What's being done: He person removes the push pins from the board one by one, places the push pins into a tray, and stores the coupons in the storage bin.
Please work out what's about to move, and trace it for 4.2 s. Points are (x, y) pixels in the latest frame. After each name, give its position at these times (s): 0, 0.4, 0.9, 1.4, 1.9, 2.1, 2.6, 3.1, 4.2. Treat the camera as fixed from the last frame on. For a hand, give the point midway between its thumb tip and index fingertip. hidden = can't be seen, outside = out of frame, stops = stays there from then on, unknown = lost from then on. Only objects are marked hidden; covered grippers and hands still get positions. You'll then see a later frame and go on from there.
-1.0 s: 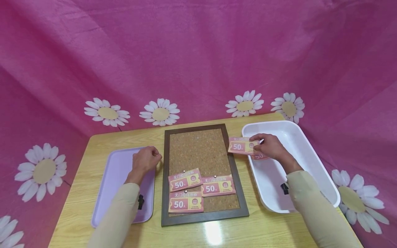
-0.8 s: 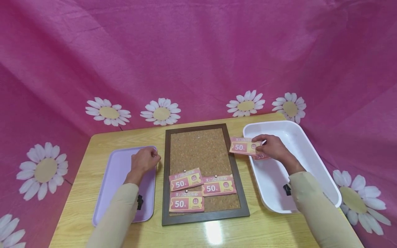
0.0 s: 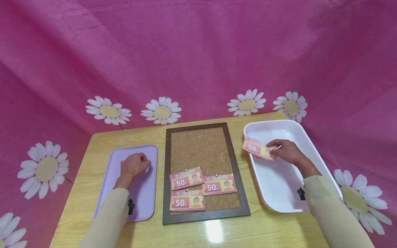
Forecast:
pink and yellow coupon: (259, 149) (263, 152) (265, 156) (266, 159) (267, 158) (267, 158) (267, 159) (267, 160) hidden
left hand: (152, 160) (152, 164) (149, 168) (149, 169) (150, 169) (150, 168) (151, 165) (153, 163) (167, 167)
right hand: (269, 148) (271, 151) (271, 156) (274, 159) (275, 159) (276, 158) (274, 154) (271, 153) (254, 150)

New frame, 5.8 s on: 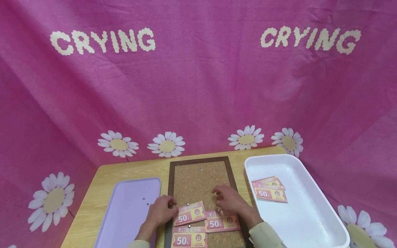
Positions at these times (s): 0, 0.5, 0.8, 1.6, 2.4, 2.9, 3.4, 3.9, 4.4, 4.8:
left hand: (181, 203) (183, 203) (186, 201) (190, 201) stops
right hand: (216, 195) (206, 202) (204, 202) (202, 203) stops

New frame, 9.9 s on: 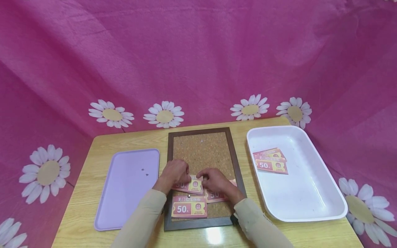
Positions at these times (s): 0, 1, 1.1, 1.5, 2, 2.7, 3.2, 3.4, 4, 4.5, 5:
pink and yellow coupon: (189, 183) (188, 184) (188, 184) (189, 183) (189, 184) (189, 183) (191, 181) (193, 180) (201, 176) (209, 170) (220, 166)
small metal push pin: hidden (187, 175) (186, 175) (186, 175) (186, 175) (186, 174) (184, 174) (182, 174) (175, 173) (168, 173) (163, 175)
left hand: (190, 174) (190, 174) (190, 174) (190, 174) (190, 173) (190, 174) (187, 175) (186, 175) (179, 173) (173, 173) (168, 175)
right hand: (203, 178) (202, 178) (202, 178) (202, 178) (202, 177) (202, 178) (205, 176) (207, 174) (213, 171) (219, 166) (230, 161)

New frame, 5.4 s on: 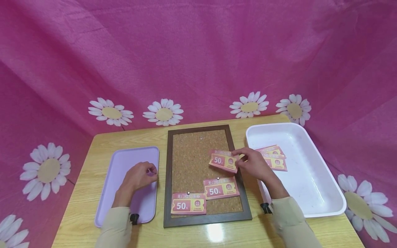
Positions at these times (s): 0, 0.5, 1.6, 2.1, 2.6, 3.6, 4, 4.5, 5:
pink and yellow coupon: (224, 161) (232, 156) (262, 153) (272, 153) (274, 160) (271, 164) stops
small metal push pin: (156, 174) (150, 177) (134, 184) (131, 189) (131, 191) (131, 192) hidden hidden hidden
left hand: (160, 173) (154, 175) (139, 182) (137, 186) (136, 187) (137, 189) (138, 188) (139, 187) (144, 186)
right hand: (235, 157) (245, 153) (276, 147) (286, 147) (287, 153) (283, 160) (283, 160) (281, 159) (277, 157)

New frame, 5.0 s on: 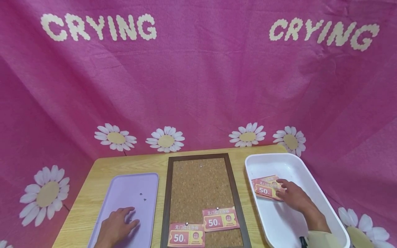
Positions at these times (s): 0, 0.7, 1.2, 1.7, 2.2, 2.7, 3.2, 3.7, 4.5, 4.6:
left hand: (141, 211) (152, 212) (161, 214) (173, 217) (180, 216) (189, 214) (196, 213) (203, 212) (217, 211) (218, 211)
right hand: (276, 184) (266, 185) (258, 187) (250, 193) (242, 197) (235, 201) (232, 204) (232, 208) stops

